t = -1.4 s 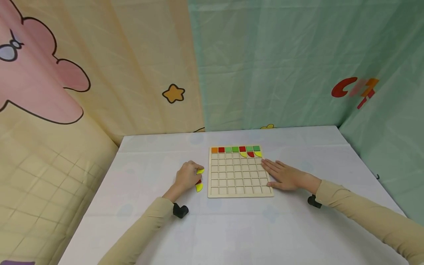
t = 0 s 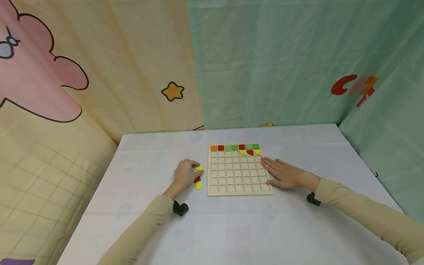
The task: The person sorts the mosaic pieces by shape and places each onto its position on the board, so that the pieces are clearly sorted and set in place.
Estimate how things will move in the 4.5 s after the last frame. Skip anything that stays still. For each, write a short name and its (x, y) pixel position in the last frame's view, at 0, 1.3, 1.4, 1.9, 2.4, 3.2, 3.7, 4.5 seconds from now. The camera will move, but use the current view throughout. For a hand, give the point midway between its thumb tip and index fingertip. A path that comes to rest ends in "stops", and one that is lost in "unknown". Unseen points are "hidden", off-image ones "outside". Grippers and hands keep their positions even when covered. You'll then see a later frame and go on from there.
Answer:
yellow quarter-circle mosaic piece: (199, 169) (206, 163) (207, 161) (219, 158) (225, 154) (233, 151) (235, 152) (236, 153)
left hand: (200, 169) (206, 164) (208, 163) (219, 159) (225, 157) (234, 152) stops

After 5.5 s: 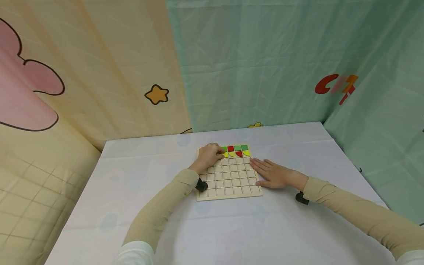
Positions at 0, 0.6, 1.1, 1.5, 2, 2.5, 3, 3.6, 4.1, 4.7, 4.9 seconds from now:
left hand: (224, 155) (223, 156) (220, 158) (210, 163) (197, 170) (188, 177) (183, 184) (185, 185) stops

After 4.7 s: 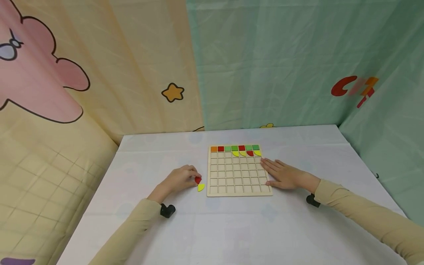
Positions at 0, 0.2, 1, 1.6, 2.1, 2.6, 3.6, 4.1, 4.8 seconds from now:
red quarter-circle mosaic piece: (198, 180) (198, 179) (198, 177) (199, 175) (204, 169) (211, 165) (224, 154) (225, 152) (227, 153)
left hand: (197, 183) (198, 182) (198, 181) (200, 178) (204, 172) (212, 167) (225, 156) (226, 154) (228, 154)

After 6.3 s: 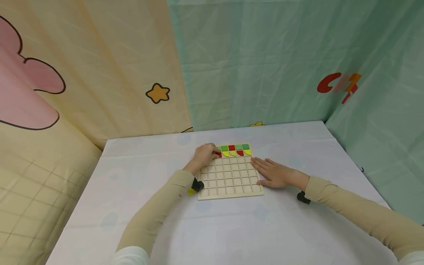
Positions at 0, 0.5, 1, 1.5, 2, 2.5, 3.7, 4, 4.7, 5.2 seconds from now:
left hand: (219, 155) (219, 155) (218, 155) (218, 155) (216, 157) (208, 162) (189, 187) (191, 192) (188, 191) (192, 190)

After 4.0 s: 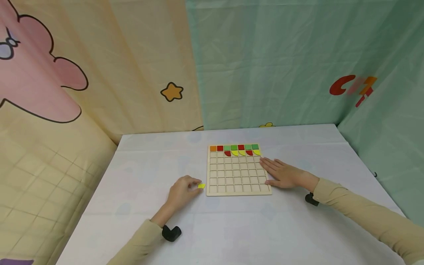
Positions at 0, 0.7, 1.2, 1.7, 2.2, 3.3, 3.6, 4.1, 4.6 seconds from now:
yellow quarter-circle mosaic piece: (201, 186) (201, 186) (200, 184) (201, 184) (200, 184) (201, 178) (204, 172) (213, 163) (217, 156)
left hand: (200, 188) (198, 187) (201, 186) (202, 187) (201, 186) (200, 180) (203, 173) (212, 165) (216, 158)

